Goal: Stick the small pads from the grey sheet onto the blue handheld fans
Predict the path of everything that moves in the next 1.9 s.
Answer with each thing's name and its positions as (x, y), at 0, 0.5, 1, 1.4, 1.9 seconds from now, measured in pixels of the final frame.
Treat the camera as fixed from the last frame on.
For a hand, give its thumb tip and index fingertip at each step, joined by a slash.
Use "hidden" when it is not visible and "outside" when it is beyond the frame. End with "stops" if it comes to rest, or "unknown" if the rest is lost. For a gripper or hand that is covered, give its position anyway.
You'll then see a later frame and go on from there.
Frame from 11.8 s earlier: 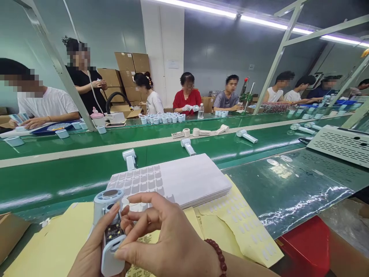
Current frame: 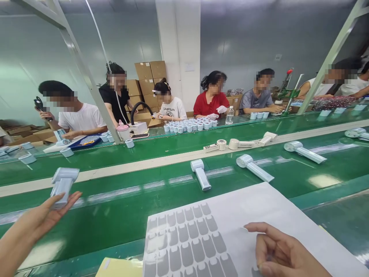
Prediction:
light blue handheld fan: (63, 185) (100, 229) outside outside outside

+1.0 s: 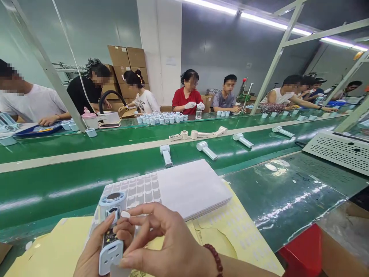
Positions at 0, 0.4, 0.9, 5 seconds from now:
small grey pad: (119, 270) (114, 261) (111, 259) hidden
right hand: outside/(126, 218) outside/(123, 215) outside/(120, 213) outside

